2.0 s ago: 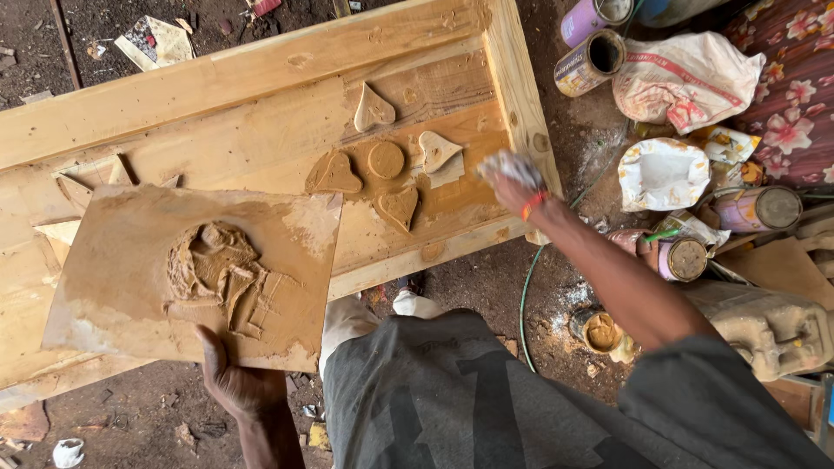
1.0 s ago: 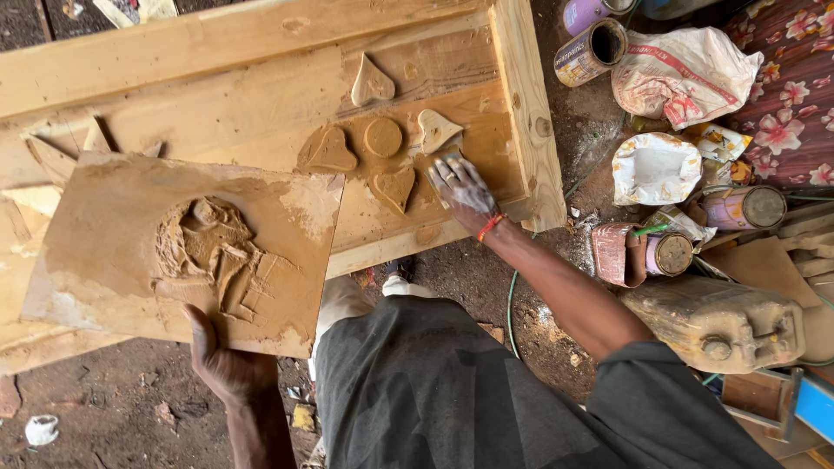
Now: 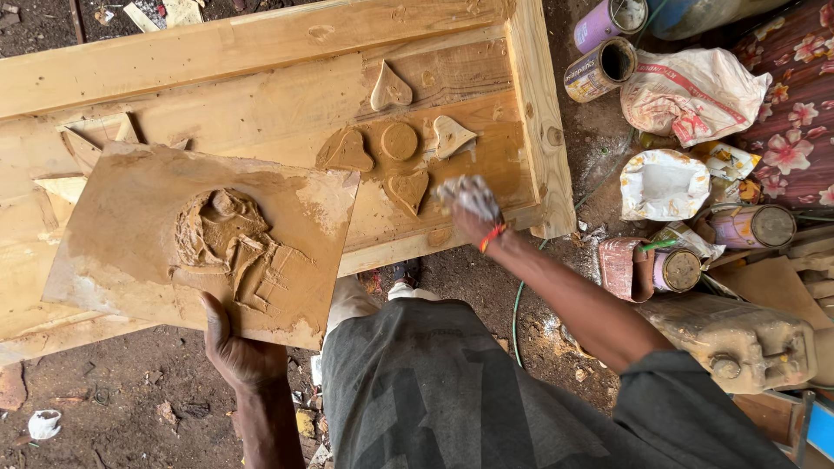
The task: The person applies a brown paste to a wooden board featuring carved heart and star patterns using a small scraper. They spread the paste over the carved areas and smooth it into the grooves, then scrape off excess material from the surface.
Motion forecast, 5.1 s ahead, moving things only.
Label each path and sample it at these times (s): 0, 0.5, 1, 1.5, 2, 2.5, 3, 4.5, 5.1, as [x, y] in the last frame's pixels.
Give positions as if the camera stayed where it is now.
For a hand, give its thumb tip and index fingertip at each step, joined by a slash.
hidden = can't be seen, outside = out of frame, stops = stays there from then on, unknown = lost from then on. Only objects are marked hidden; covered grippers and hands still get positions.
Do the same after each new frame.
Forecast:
flat palette sheet with brown paste: [206, 242] [208, 234] [207, 233] [209, 230] [196, 235] [187, 234] [155, 235] [185, 202] [187, 213]
small flat scraper: [448, 194] [460, 211] [468, 181] [470, 159] [459, 166] [500, 150] [419, 65] [413, 70] [448, 67]
left hand: [200, 304]/[222, 274] [203, 297]/[227, 270] [199, 296]/[220, 272] [199, 294]/[224, 266] [189, 298]/[210, 272] [178, 296]/[204, 273] [147, 297]/[172, 267] [190, 262]/[206, 234] [193, 275]/[210, 250]
right hand: [457, 200]/[442, 191] [464, 218]/[453, 205] [475, 185]/[462, 182] [485, 169]/[465, 158] [475, 167]/[453, 163] [499, 164]/[490, 146] [433, 76]/[416, 62] [428, 69]/[413, 67] [457, 76]/[443, 63]

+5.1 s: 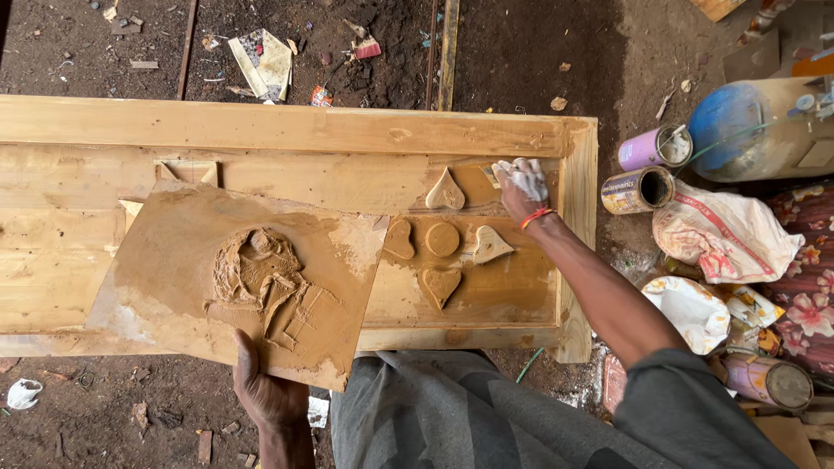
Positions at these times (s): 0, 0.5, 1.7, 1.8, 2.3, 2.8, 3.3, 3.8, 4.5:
flat palette sheet with brown paste: [244, 279] [252, 272] [255, 273] [257, 273] [263, 262] [262, 257] [252, 266] [253, 265] [264, 254]
small flat scraper: [499, 175] [488, 172] [523, 201] [535, 180] [537, 181] [540, 197] [543, 222] [535, 218] [527, 213]
left hand: [233, 339]/[252, 315] [239, 332]/[256, 308] [244, 335]/[263, 304] [244, 330]/[266, 303] [248, 320]/[270, 292] [250, 317]/[270, 292] [242, 330]/[260, 298] [247, 329]/[259, 297] [252, 316]/[269, 287]
right hand: [506, 185]/[495, 170] [502, 173]/[490, 167] [535, 212]/[517, 204] [543, 188]/[529, 175] [552, 197]/[544, 174] [555, 208]/[540, 192] [554, 232]/[542, 224] [547, 222]/[536, 206] [547, 225]/[526, 208]

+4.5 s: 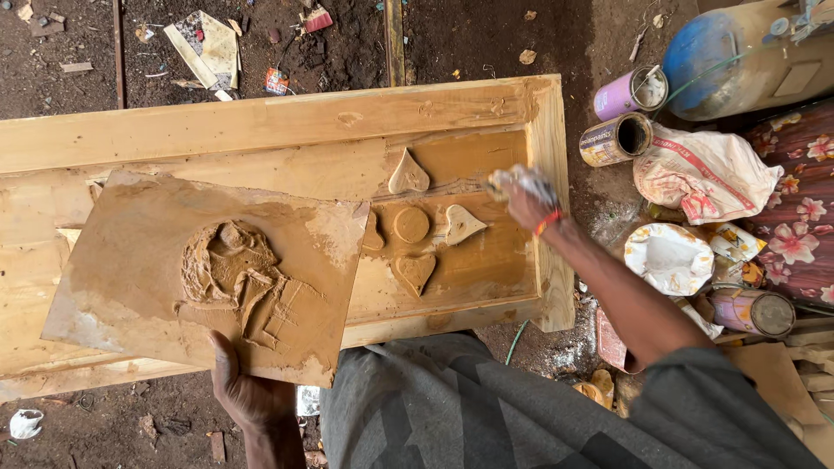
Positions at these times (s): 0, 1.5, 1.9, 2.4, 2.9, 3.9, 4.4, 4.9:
flat palette sheet with brown paste: [215, 274] [215, 277] [210, 283] [211, 278] [212, 279] [209, 311] [194, 322] [191, 323]
small flat scraper: [500, 184] [472, 180] [456, 186] [493, 214] [502, 193] [462, 191] [500, 187] [461, 170]
left hand: [210, 342]/[227, 306] [208, 342]/[232, 312] [210, 355]/[225, 326] [207, 345]/[225, 310] [209, 349]/[232, 317] [213, 378]/[230, 340] [208, 384]/[223, 350] [208, 389]/[223, 354]
right hand: [522, 195]/[499, 179] [478, 185]/[484, 191] [461, 182]/[467, 169] [507, 211]/[483, 203] [516, 186]/[503, 187] [473, 183]/[449, 190] [528, 183]/[493, 190] [480, 161]/[449, 173]

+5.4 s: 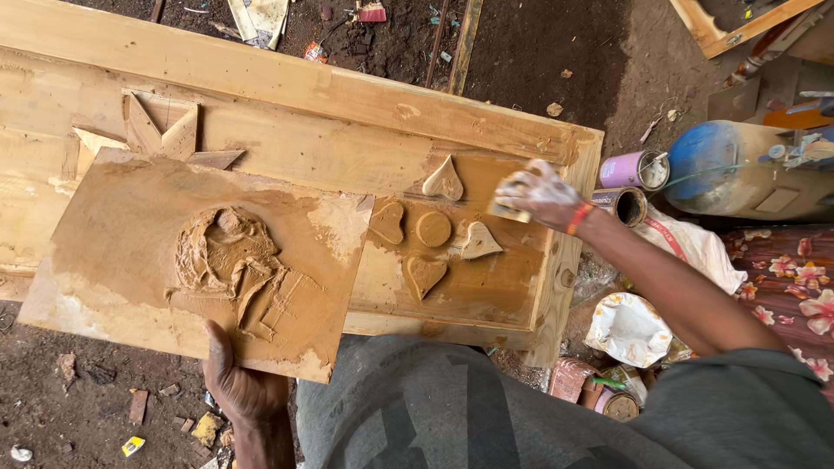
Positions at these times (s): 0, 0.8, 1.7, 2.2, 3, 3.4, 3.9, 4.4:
flat palette sheet with brown paste: [206, 262] [216, 242] [208, 238] [206, 253] [237, 222] [249, 208] [255, 209] [244, 222]
small flat scraper: [509, 203] [499, 185] [530, 197] [477, 175] [550, 190] [553, 181] [513, 184] [498, 176]
left hand: [204, 328]/[226, 303] [212, 312]/[226, 278] [200, 309]/[221, 277] [203, 321]/[230, 301] [235, 286]/[251, 258] [237, 271]/[251, 245] [235, 272]/[254, 245] [225, 283]/[249, 258]
right hand: [528, 203]/[500, 203] [515, 186]/[491, 188] [553, 205]/[520, 200] [498, 176]/[471, 172] [573, 190]/[541, 185] [559, 189]/[555, 180] [522, 192]/[519, 176] [505, 187]/[500, 170]

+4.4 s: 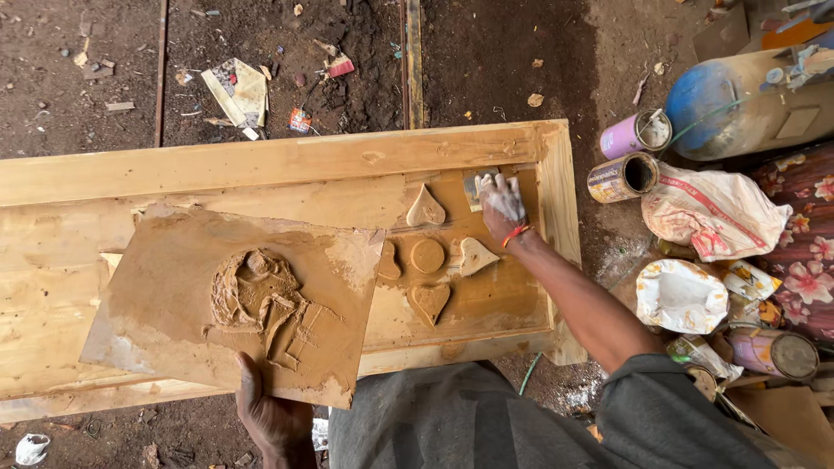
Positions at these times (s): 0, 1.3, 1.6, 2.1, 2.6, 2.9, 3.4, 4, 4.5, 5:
flat palette sheet with brown paste: [241, 301] [246, 289] [254, 291] [254, 283] [246, 293] [247, 296] [233, 305] [267, 273] [259, 282] [229, 236]
small flat scraper: [481, 186] [523, 179] [516, 182] [519, 193] [513, 186] [514, 184] [516, 181] [513, 189] [544, 191] [518, 202]
left hand: [235, 360]/[254, 330] [239, 351]/[257, 324] [243, 352]/[261, 323] [245, 345]/[260, 315] [239, 354]/[255, 324] [238, 356]/[254, 326] [238, 320]/[254, 291] [247, 295]/[266, 267] [248, 335]/[265, 298] [202, 284]/[225, 260]
right hand: [491, 195]/[482, 180] [544, 186]/[530, 173] [528, 188]/[520, 174] [526, 194]/[526, 188] [528, 188]/[517, 177] [528, 187]/[519, 173] [523, 181]/[511, 164] [522, 192]/[513, 184] [545, 203]/[548, 202] [516, 213]/[516, 205]

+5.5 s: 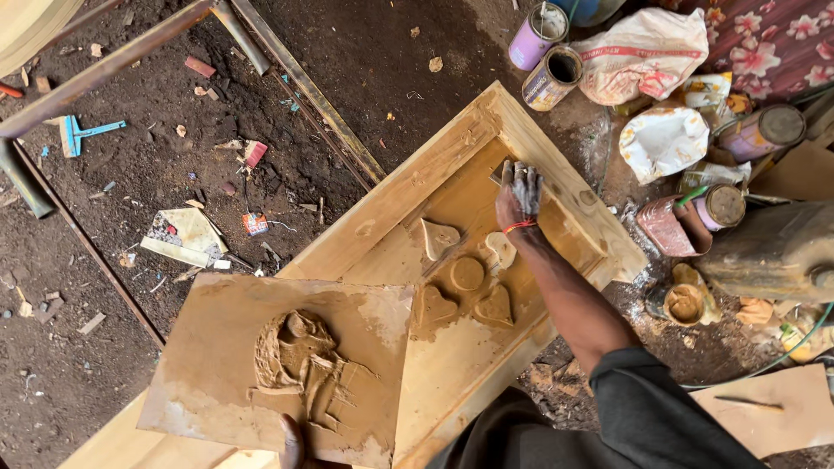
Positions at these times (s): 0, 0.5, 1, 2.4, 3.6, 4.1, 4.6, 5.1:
flat palette sheet with brown paste: [284, 365] [273, 358] [269, 355] [280, 376] [310, 376] [308, 379] [321, 368] [308, 392]
small flat scraper: [506, 173] [516, 162] [516, 149] [518, 203] [531, 203] [536, 191] [518, 202] [531, 208]
left hand: [282, 414]/[307, 380] [273, 404]/[306, 376] [265, 405]/[283, 374] [279, 429]/[297, 391] [311, 433]/[316, 396] [307, 437]/[309, 399] [318, 424]/[324, 391] [313, 454]/[319, 412]
right hand: [510, 184]/[513, 160] [516, 169]/[515, 161] [518, 151]/[522, 142] [515, 216]/[514, 206] [531, 207]/[525, 203] [535, 200]/[531, 191] [521, 206]/[514, 201] [546, 209]/[523, 209]

